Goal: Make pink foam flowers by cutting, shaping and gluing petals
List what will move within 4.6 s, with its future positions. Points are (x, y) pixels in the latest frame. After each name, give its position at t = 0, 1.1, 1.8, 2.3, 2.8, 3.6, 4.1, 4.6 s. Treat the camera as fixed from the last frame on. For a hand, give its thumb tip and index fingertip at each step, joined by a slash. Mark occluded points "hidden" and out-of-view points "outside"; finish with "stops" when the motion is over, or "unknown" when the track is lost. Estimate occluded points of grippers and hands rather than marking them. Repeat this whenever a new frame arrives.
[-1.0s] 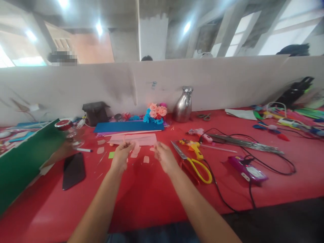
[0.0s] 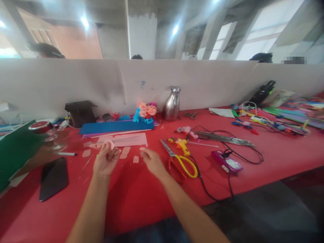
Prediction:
yellow hot glue gun: (182, 144) (182, 144) (182, 144) (182, 144) (182, 145) (190, 144) (166, 160) (160, 164)
rolled pink foam flower bud: (110, 144) (132, 152) (133, 153) (134, 154) (138, 156) (138, 154) stops
left hand: (112, 143)/(109, 148) (143, 153)/(141, 155) (141, 154)/(140, 154) (146, 158)/(142, 160) (146, 161)/(143, 164) (141, 161)/(142, 162) stops
right hand: (141, 152)/(139, 156) (150, 152)/(149, 145) (139, 156)/(141, 147) (168, 147)/(166, 144) (180, 148)/(179, 147) (184, 150)/(188, 146) (166, 169)/(165, 159) (160, 169)/(159, 165)

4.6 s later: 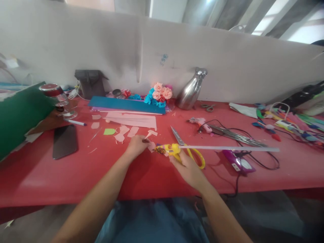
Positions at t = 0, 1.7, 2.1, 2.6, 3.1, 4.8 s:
yellow hot glue gun: (172, 150) (177, 144) (188, 125) (181, 122) (185, 123) (185, 123)
rolled pink foam flower bud: (148, 136) (149, 137) (144, 132) (146, 134) (144, 131) hidden
pink foam petal: (153, 133) (153, 133) (153, 133) (153, 133) (153, 133) (150, 127)
left hand: (149, 144)/(150, 144) (148, 146)/(150, 146) (149, 140)/(149, 141) (151, 140)/(151, 142) (150, 137)/(149, 138) unknown
right hand: (171, 155)/(169, 150) (175, 149)/(173, 148) (185, 125)/(184, 127) (179, 123)/(180, 128) (184, 145)/(186, 140) (153, 125)/(152, 127)

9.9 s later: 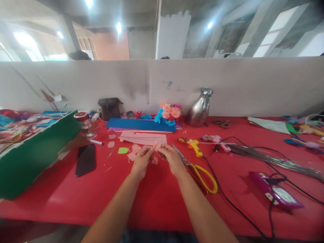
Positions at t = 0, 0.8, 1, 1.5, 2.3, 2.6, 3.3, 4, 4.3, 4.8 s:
right hand: (158, 148)/(157, 150) (158, 148)/(156, 151) (158, 148)/(155, 150) (159, 150)/(156, 150) (159, 147)/(158, 142) (156, 147)/(153, 145) stops

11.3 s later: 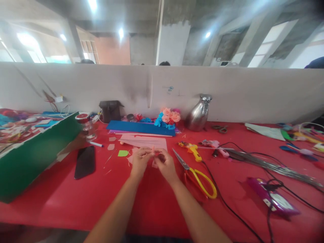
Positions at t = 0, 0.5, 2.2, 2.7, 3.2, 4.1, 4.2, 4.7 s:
rolled pink foam flower bud: (153, 151) (153, 150) (155, 150) (163, 148) (159, 147) (151, 153) stops
right hand: (155, 155)/(154, 152) (162, 150)/(159, 154) (155, 153)/(154, 151) (162, 148)/(161, 150) (157, 151)/(158, 149) (151, 155)/(152, 157) (154, 153)/(154, 155) (154, 156)/(152, 154)

